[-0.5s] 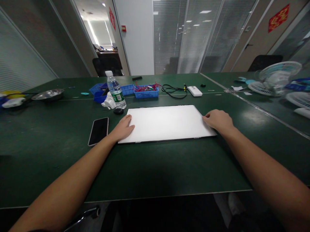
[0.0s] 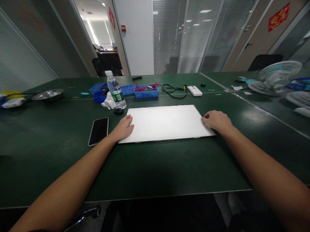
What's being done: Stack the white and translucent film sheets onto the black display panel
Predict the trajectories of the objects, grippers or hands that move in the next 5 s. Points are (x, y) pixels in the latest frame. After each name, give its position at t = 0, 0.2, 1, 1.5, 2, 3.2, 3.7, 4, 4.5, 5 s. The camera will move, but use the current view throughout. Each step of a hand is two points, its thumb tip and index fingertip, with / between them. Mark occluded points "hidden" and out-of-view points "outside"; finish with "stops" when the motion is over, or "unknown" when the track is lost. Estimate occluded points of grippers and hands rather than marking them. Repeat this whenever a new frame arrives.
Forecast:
black display panel: (164, 124) (164, 124) (164, 124) (164, 123) (169, 121) (177, 127) (225, 143) (243, 138) (235, 130) (236, 130)
translucent film sheet: (164, 123) (164, 123) (164, 123) (164, 123) (169, 120) (177, 126) (228, 139) (246, 132) (243, 124) (245, 123)
left hand: (133, 125)/(134, 118) (133, 125)/(134, 119) (133, 125)/(132, 118) (134, 125)/(131, 118) (133, 124)/(130, 118) (160, 138)/(159, 140) (196, 146)/(190, 149) (222, 136)/(219, 141) (233, 135)/(229, 137) (230, 135)/(227, 138)
right hand: (202, 119)/(204, 119) (201, 119)/(203, 119) (196, 117)/(201, 118) (199, 114)/(199, 117) unknown

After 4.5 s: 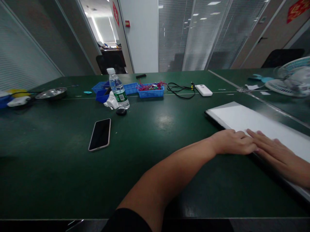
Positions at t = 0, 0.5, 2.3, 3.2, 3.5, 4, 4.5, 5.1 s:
black display panel: (257, 139) (259, 139) (178, 128) stops
translucent film sheet: (264, 131) (267, 130) (268, 118) (186, 124) (180, 126) (176, 125) stops
left hand: (255, 146)/(247, 146) (250, 146)/(245, 147) (167, 153)/(169, 149) (140, 119)/(139, 118) (144, 128)/(141, 120) (138, 126)/(141, 121) (137, 127)/(141, 121) (140, 126)/(141, 120)
right hand: (256, 151)/(244, 134) (254, 149)/(241, 135) (256, 119)/(251, 117) (192, 142)/(182, 140) (197, 137)/(188, 134) (214, 122)/(210, 118) (213, 121)/(212, 119) (237, 117)/(243, 115)

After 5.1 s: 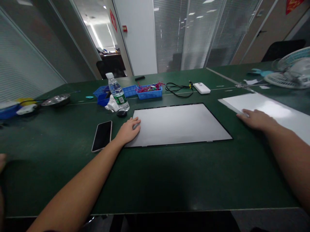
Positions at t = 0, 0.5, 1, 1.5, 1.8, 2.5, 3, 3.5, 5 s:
glossy white sheet: (274, 116) (274, 121) (279, 125) (261, 121) (209, 117) (198, 123) (186, 125) (183, 126) (177, 124)
right hand: (236, 112)/(243, 110) (237, 113)/(236, 111) (238, 112)/(239, 107) (226, 106)/(222, 100) (199, 129)/(187, 126) (212, 115)/(209, 116) (202, 125)/(197, 124) (209, 119)/(205, 119) (206, 121)/(205, 113)

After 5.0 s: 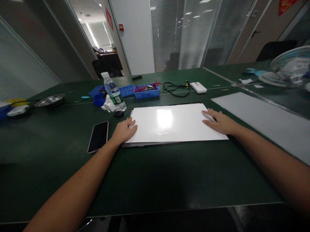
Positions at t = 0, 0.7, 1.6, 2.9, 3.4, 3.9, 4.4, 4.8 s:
glossy white sheet: (173, 124) (172, 124) (172, 125) (141, 127) stops
translucent film sheet: (269, 121) (269, 121) (269, 121) (269, 121) (251, 119) (199, 119) (196, 120) (188, 121)
right hand: (203, 120)/(201, 112) (203, 120)/(200, 113) (203, 119)/(199, 112) (227, 109)/(230, 110) (219, 106)/(219, 104) (189, 135)/(187, 134) (212, 112)/(212, 111) (198, 120)/(194, 118)

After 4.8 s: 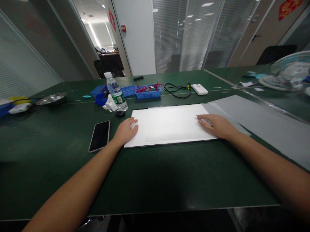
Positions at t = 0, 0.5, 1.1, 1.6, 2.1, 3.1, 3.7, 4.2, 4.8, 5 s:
translucent film sheet: (190, 122) (183, 123) (176, 124) (174, 125) (173, 125) (173, 125) (170, 126) stops
translucent film sheet: (270, 125) (270, 125) (270, 125) (270, 125) (270, 125) (270, 125) (270, 125) (268, 125) (228, 116) (204, 119)
right hand: (199, 122)/(196, 119) (206, 116)/(205, 112) (204, 117)/(202, 114) (202, 119)/(198, 114) (200, 121)/(195, 115) (200, 124)/(196, 116) (212, 116)/(213, 108) (226, 114)/(227, 112) (209, 116)/(208, 115) (194, 132)/(192, 132)

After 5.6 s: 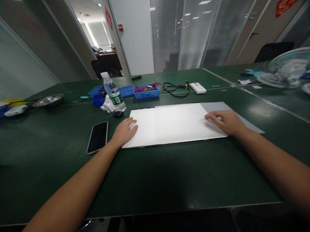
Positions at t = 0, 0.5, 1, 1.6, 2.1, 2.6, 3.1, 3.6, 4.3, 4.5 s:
translucent film sheet: (199, 122) (191, 122) (190, 122) (180, 124) (177, 125) (174, 126) (173, 127) (171, 124) stops
right hand: (207, 116)/(204, 120) (198, 124)/(195, 126) (205, 118)/(202, 121) (199, 123)/(195, 125) (200, 120)/(198, 122) (202, 120)/(199, 121) (200, 122)/(196, 122) (198, 124)/(193, 123) stops

